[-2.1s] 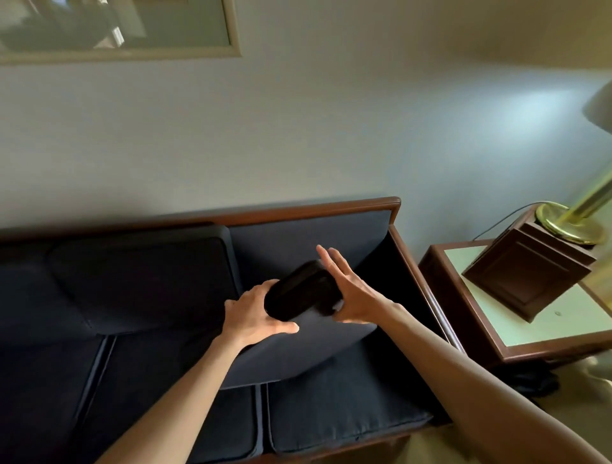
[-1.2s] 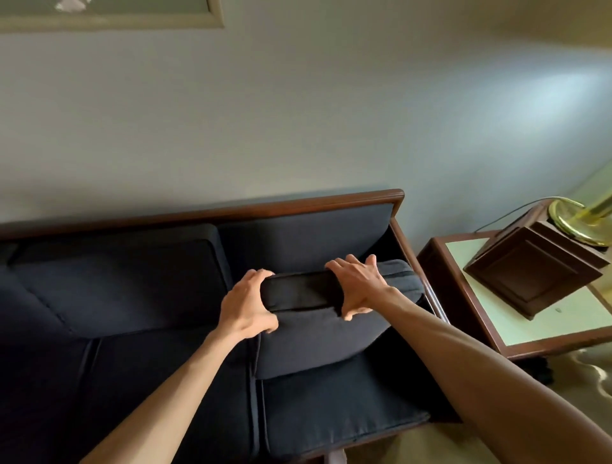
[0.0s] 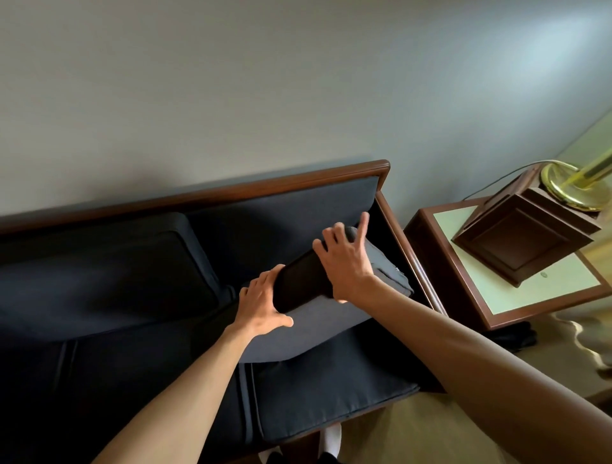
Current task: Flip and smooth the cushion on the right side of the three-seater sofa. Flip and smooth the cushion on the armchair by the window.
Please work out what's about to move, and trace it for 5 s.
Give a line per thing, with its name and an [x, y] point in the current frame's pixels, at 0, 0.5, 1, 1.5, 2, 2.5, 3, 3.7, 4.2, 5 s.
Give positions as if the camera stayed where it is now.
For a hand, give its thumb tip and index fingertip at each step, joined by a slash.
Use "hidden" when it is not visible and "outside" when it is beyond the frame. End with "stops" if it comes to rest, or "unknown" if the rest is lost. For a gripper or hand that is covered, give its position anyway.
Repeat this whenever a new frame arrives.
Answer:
dark navy sofa back cushion: [311, 311] [329, 304] [320, 285] [309, 255] [303, 241] [309, 244] [309, 244] [309, 244] hidden hidden
left hand: [294, 323]/[282, 266] [290, 319]/[289, 272] [295, 286]/[302, 255] [287, 246]/[291, 215] [290, 241]/[282, 198] [302, 234]/[288, 205] [376, 171]/[371, 160] outside outside outside
right hand: [336, 293]/[319, 238] [367, 295]/[347, 253] [367, 276]/[351, 241] [351, 241]/[337, 208] [349, 213]/[334, 193] [350, 210]/[334, 194] [421, 171]/[405, 167] outside outside outside

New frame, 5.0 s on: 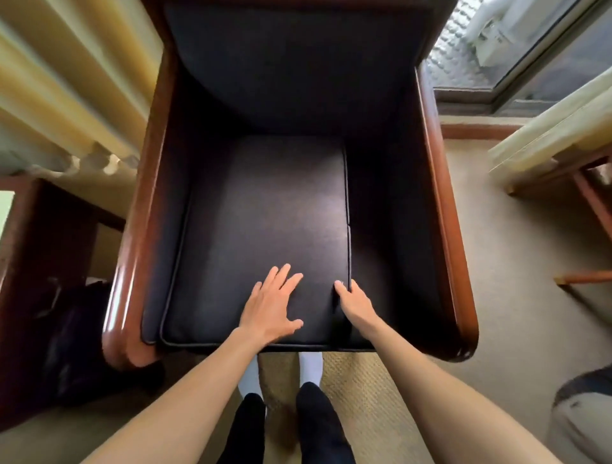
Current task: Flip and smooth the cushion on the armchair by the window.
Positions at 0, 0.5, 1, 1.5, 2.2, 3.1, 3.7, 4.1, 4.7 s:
black leather armchair cushion: [263, 239] [263, 239] [268, 241] [229, 233] [219, 185] [240, 196] [280, 159] [300, 183] [268, 182]
left hand: [301, 321]/[299, 271] [301, 331]/[301, 275] [279, 371]/[269, 289] [221, 318]/[175, 178] [177, 267]/[117, 132] [83, 215]/outside [172, 86]/outside [244, 184]/[170, 60] [221, 204]/[177, 98]
right hand: [337, 282]/[346, 279] [320, 290]/[327, 281] [316, 294]/[317, 302] [316, 125]/[345, 184] [308, 147]/[221, 30] [319, 146]/[248, 27] [384, 73]/outside [241, 111]/outside outside

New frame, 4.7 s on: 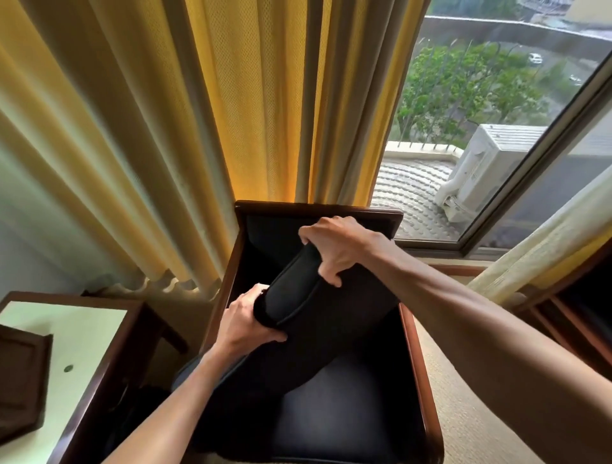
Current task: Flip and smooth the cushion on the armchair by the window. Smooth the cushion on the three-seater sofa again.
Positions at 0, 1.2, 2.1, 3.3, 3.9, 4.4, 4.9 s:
black leather armchair cushion: [301, 325] [311, 312] [319, 253] [318, 241] [321, 242] [321, 242] hidden
left hand: [286, 337]/[273, 295] [281, 326]/[288, 285] [285, 266]/[295, 230] [275, 239]/[267, 218] [294, 235]/[291, 228] [39, 241]/[44, 236] unknown
right hand: [335, 283]/[313, 245] [352, 319]/[343, 282] [347, 271]/[348, 234] [364, 247]/[377, 223] [321, 239]/[320, 230] [108, 222]/[104, 226] unknown

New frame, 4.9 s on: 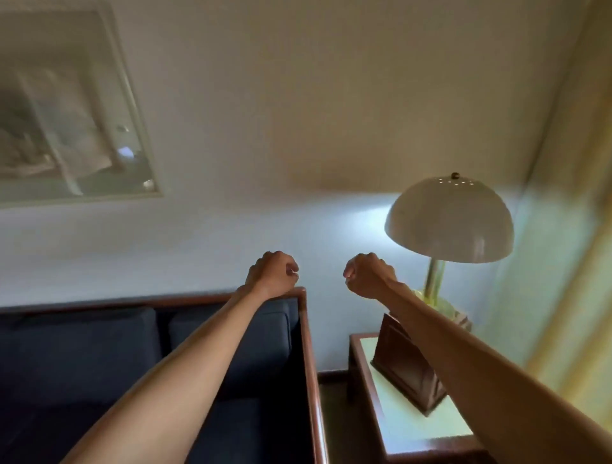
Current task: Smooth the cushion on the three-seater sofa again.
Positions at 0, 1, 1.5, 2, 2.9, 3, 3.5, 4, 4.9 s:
left hand: [295, 274]/[298, 271] [207, 320]/[210, 308] [201, 336]/[206, 307] [209, 334]/[214, 311] [216, 333]/[223, 306] [212, 332]/[218, 307] [198, 333]/[198, 310] [168, 317]/[169, 308] [58, 343]/[72, 311]
right hand: [352, 278]/[343, 278] [242, 318]/[242, 305] [250, 333]/[249, 303] [256, 331]/[260, 308] [252, 333]/[248, 306] [264, 331]/[262, 304] [255, 331]/[262, 305] [192, 313]/[193, 304] [94, 340]/[107, 308]

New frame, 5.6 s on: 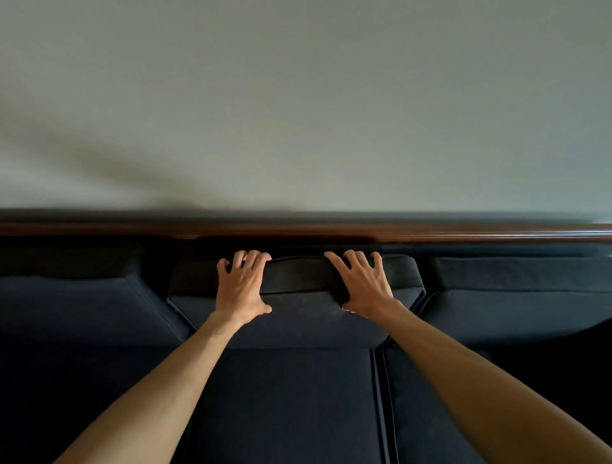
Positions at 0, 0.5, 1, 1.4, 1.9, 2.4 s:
dark navy sofa back cushion: [81, 298] [81, 298] [81, 298] [81, 298] [81, 298] [70, 305]
left hand: [272, 313]/[266, 261] [266, 312]/[267, 253] [229, 299]/[218, 253] [129, 277]/[130, 252] outside outside
right hand: [341, 306]/[331, 248] [343, 308]/[339, 250] [362, 304]/[364, 251] [207, 289]/[204, 268] [79, 314]/[78, 244] [70, 324]/[72, 266]

